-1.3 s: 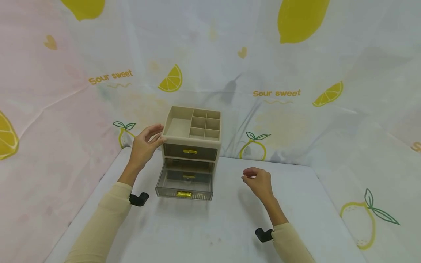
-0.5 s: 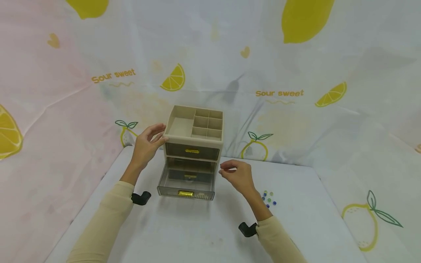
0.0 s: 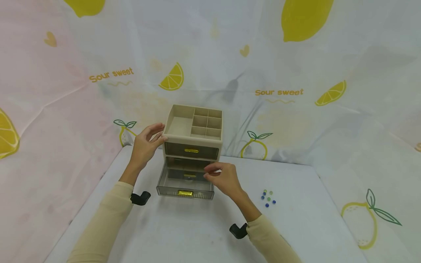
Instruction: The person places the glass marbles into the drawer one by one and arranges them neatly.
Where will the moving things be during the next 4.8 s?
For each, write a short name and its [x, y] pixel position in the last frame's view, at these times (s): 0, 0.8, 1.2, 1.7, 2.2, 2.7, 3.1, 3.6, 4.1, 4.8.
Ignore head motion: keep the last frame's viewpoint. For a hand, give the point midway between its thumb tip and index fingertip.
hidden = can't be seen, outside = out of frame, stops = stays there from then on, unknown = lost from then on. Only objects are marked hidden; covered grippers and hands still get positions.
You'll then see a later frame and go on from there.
pale green glass marble: [205, 176] [184, 181] [179, 182] [173, 185] [171, 185] [169, 186] hidden hidden hidden hidden
right hand: [200, 174] [179, 179] [174, 181] [168, 184] [167, 187] [166, 189] [166, 189] [168, 187] [183, 177] [230, 168]

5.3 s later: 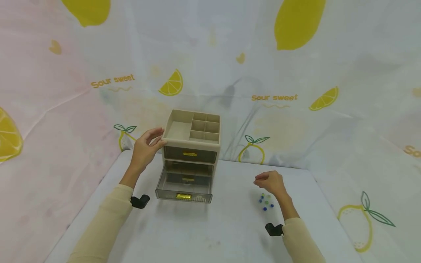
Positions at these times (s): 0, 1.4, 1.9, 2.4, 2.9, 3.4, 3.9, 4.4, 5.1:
pale green glass marble: [268, 197] [268, 196] [268, 197] [268, 196] [264, 188] [252, 177] [234, 172] [215, 171] [192, 180]
right hand: [252, 181] [265, 198] [266, 198] [266, 197] [262, 186] [249, 175] [230, 171] [211, 170] [187, 179]

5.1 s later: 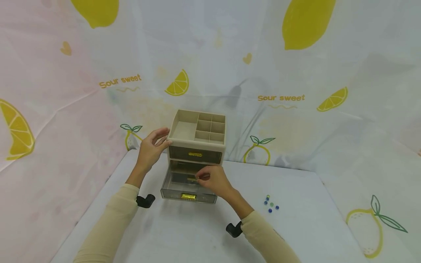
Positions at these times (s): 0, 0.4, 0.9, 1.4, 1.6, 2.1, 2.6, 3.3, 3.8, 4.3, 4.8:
pale green glass marble: [197, 180] [191, 185] [188, 188] [185, 190] [184, 190] [181, 191] hidden hidden hidden hidden hidden
right hand: [192, 179] [187, 186] [185, 191] [182, 193] [182, 193] [179, 194] [178, 194] [180, 191] [196, 180] [228, 172] [250, 179]

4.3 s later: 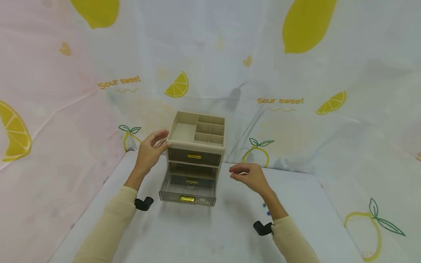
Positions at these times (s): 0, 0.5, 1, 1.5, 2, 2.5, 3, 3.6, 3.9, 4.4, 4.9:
dark blue glass marble: [276, 210] [276, 210] [276, 210] [276, 210] [276, 210] [275, 210] [276, 209] [268, 204] [262, 198] [248, 187] [229, 176]
right hand: [227, 174] [249, 181] [268, 198] [275, 209] [274, 212] [272, 211] [273, 210] [266, 203] [259, 198] [244, 187] [226, 176]

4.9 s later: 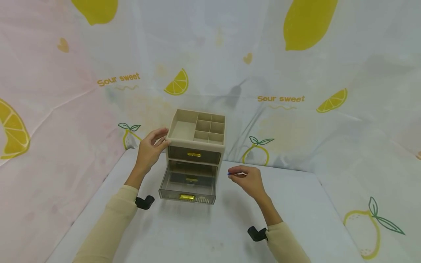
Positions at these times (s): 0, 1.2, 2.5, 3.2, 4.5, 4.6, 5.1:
dark blue glass marble: [229, 175] [195, 185] [184, 190] hidden hidden hidden hidden
right hand: [226, 175] [190, 186] [181, 192] [177, 193] [214, 175] [222, 174] [257, 180]

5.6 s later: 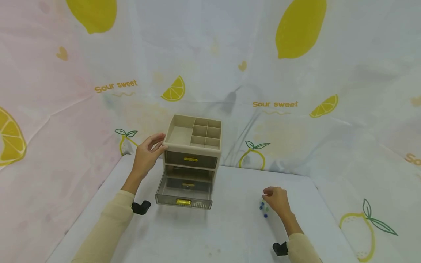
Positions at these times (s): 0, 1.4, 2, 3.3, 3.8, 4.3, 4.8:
pale green glass marble: [263, 200] [263, 200] [264, 199] [251, 191] [235, 181] [218, 178] [202, 184]
right hand: [260, 195] [260, 202] [260, 202] [248, 190] [232, 181] [214, 178] [198, 185]

